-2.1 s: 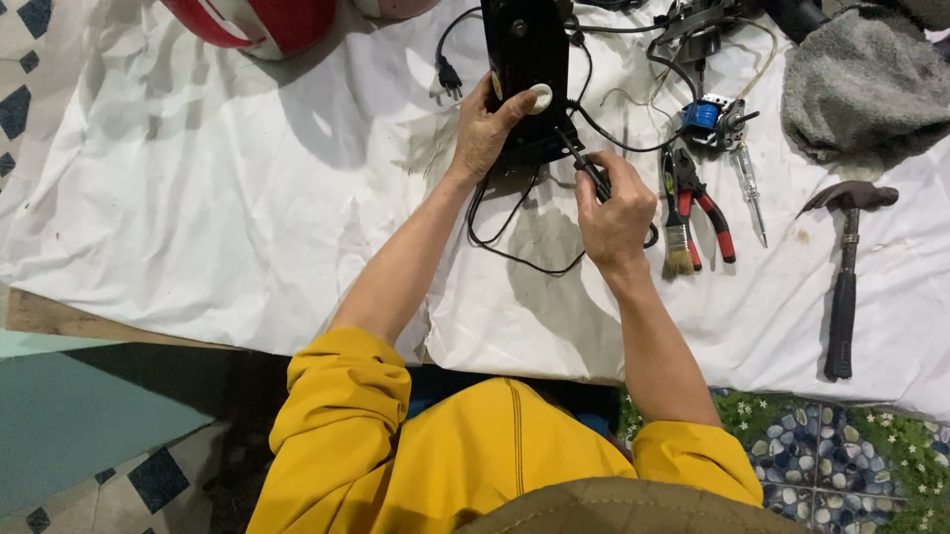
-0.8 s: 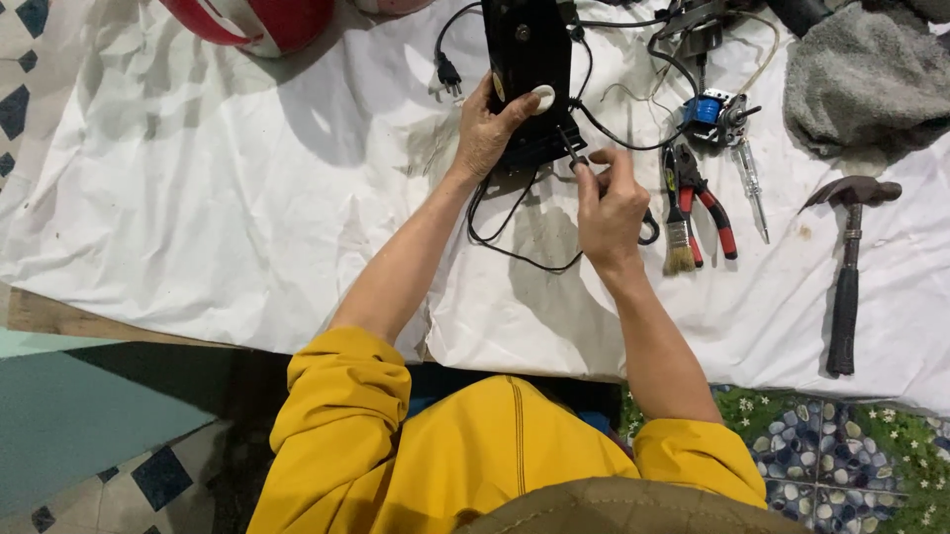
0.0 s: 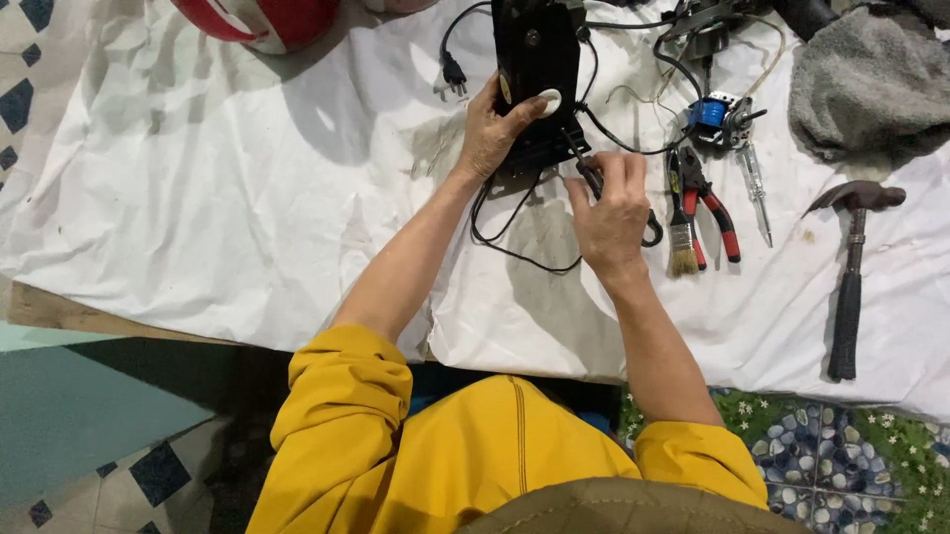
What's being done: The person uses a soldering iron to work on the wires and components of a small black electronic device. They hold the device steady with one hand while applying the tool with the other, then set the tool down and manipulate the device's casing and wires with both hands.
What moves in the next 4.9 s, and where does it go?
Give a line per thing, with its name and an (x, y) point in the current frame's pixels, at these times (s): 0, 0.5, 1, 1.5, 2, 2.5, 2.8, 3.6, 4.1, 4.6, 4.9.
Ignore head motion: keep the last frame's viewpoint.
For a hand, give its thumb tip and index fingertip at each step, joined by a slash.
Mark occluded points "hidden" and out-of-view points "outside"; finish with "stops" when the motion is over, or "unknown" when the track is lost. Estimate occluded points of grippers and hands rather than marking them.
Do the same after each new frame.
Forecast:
black soldering iron: (591, 174) (590, 174) (581, 180) (562, 181) (562, 180) (560, 182) (552, 174) (551, 177) (555, 174) (552, 194) (530, 200)
right hand: (573, 181)/(591, 159) (575, 179)/(595, 158) (573, 177)/(584, 161) (557, 186)/(565, 168) (557, 182)/(565, 166) (556, 186)/(561, 168) (551, 179)/(556, 163) (547, 180)/(555, 165) (557, 179)/(560, 150) (544, 170)/(531, 167) (526, 182)/(518, 172)

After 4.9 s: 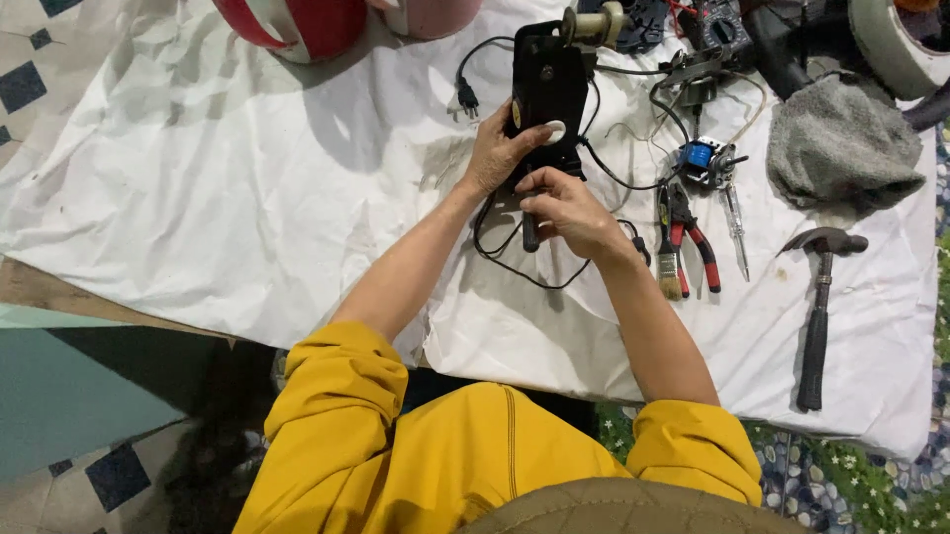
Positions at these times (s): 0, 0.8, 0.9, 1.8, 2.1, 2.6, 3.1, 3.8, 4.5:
black device with white knob: (549, 107) (553, 114) (552, 115) (552, 80) stops
black soldering iron: (530, 220) (570, 186) (565, 186) (558, 170) (558, 171) (558, 169) (539, 186) (538, 182) (530, 185)
left hand: (548, 134)/(544, 111) (550, 138)/(546, 112) (547, 137)/(544, 110) (536, 108)/(529, 87) (535, 106)/(532, 83) stops
right hand: (528, 202)/(520, 193) (570, 200)/(570, 181) (564, 199)/(562, 181) (552, 178)/(545, 159) (554, 175)/(544, 154) (552, 178)/(543, 156) (528, 173)/(530, 162) (520, 171)/(541, 171) (525, 185)/(508, 146)

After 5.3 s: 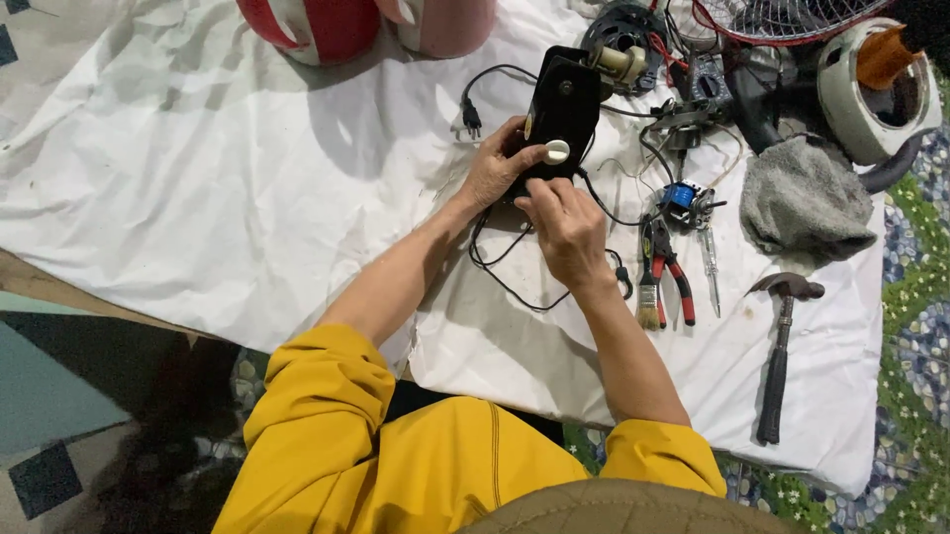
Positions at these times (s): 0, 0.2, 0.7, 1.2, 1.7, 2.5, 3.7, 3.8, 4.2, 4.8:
black soldering iron: (537, 209) (541, 197) (565, 186) (559, 187) (558, 187) (529, 214) (531, 211) (530, 215) (535, 209) (603, 218)
right hand: (519, 198)/(527, 181) (534, 193)/(539, 159) (564, 192)/(568, 173) (552, 190)/(553, 172) (551, 191)/(553, 174) (511, 211)/(524, 195) (506, 206)/(513, 189) (503, 213)/(507, 191) (503, 204)/(538, 206) (599, 230)/(610, 217)

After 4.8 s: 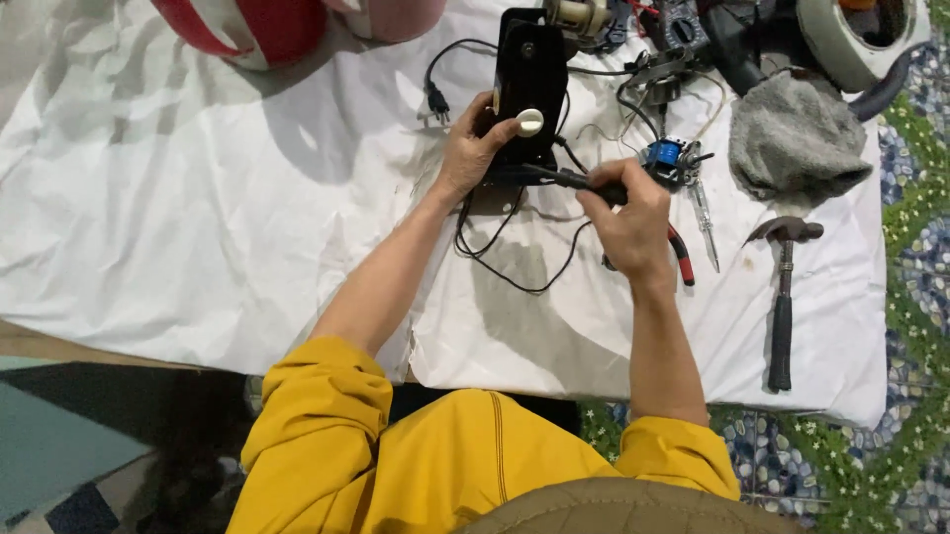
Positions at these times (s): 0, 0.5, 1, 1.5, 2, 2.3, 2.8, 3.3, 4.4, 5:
black soldering iron: (585, 184) (590, 195) (583, 198) (580, 197) (578, 197) (581, 196) (580, 196) (577, 198) (564, 201) (566, 202)
right hand: (583, 197)/(591, 183) (586, 194)/(586, 177) (577, 197)/(578, 180) (573, 197)/(575, 182) (572, 199)/(575, 181) (577, 195)/(579, 180) (576, 197)/(578, 182) (574, 198)/(576, 184) (562, 205)/(556, 190) (559, 206)/(569, 187)

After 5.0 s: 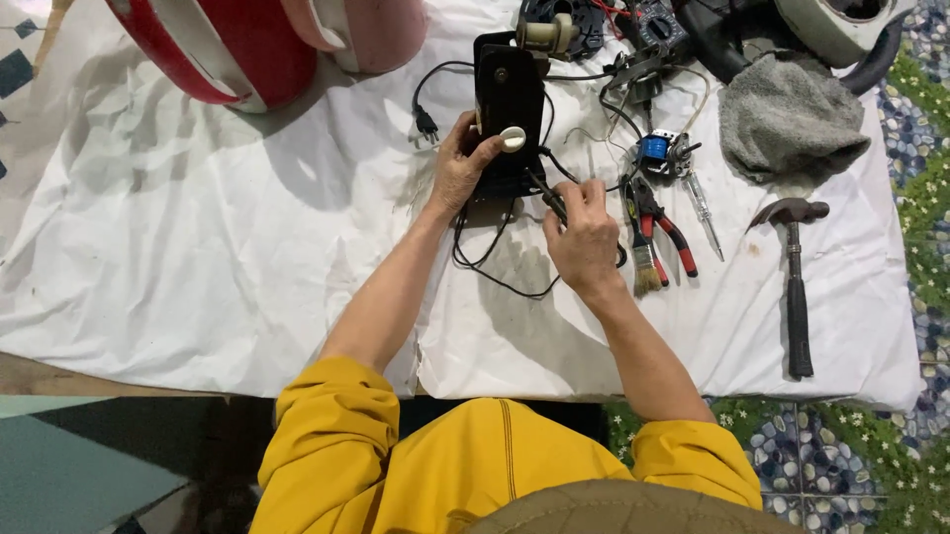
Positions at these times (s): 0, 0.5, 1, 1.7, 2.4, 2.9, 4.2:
black device with white knob: (511, 114) (511, 114) (511, 116) (513, 117) (511, 127) (517, 135) (512, 136)
black soldering iron: (555, 205) (557, 206) (557, 206) (556, 207) (551, 242) (550, 253) (550, 253)
left hand: (502, 137)/(494, 117) (503, 141)/(495, 118) (503, 141)/(494, 120) (505, 141)/(498, 124) (510, 153)/(499, 126) (522, 170)/(517, 121) (514, 186)/(500, 116)
right hand: (549, 209)/(556, 190) (554, 193)/(555, 194) (553, 199)/(556, 194) (538, 207)/(555, 194) (546, 256)/(547, 236) (545, 175)/(550, 161) (561, 168)/(550, 160)

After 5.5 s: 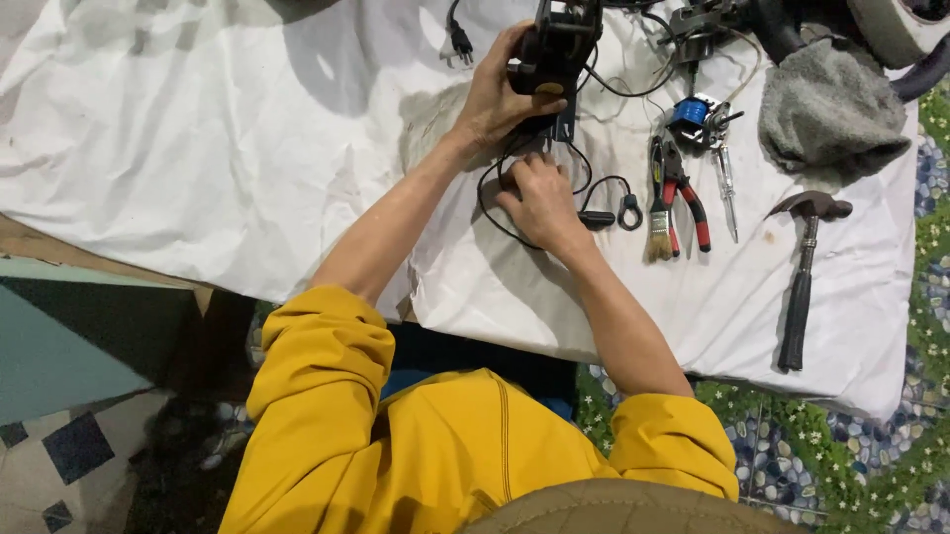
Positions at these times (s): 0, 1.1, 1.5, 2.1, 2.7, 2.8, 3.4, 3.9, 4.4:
black device with white knob: (552, 62) (558, 68) (569, 67) (571, 77) (557, 86) (558, 86) (558, 88) (562, 91) (569, 87)
thin black cord: (500, 228) (537, 215) (541, 208) (540, 219) stops
left hand: (567, 108)/(544, 26) (564, 124)/(548, 40) (566, 112)/(556, 43) (572, 136)/(567, 47) (569, 139)/(569, 51) (569, 141)/(572, 50) (568, 146)/(571, 53) (565, 147)/(564, 61) (564, 143)/(554, 59)
right hand: (501, 197)/(511, 184) (601, 182)/(601, 180) (575, 130)/(580, 130) (595, 94)/(590, 101) (578, 109)/(583, 103) (577, 109)/(583, 102) (576, 113)/(582, 105) (581, 117)/(583, 116) (592, 109)/(594, 111)

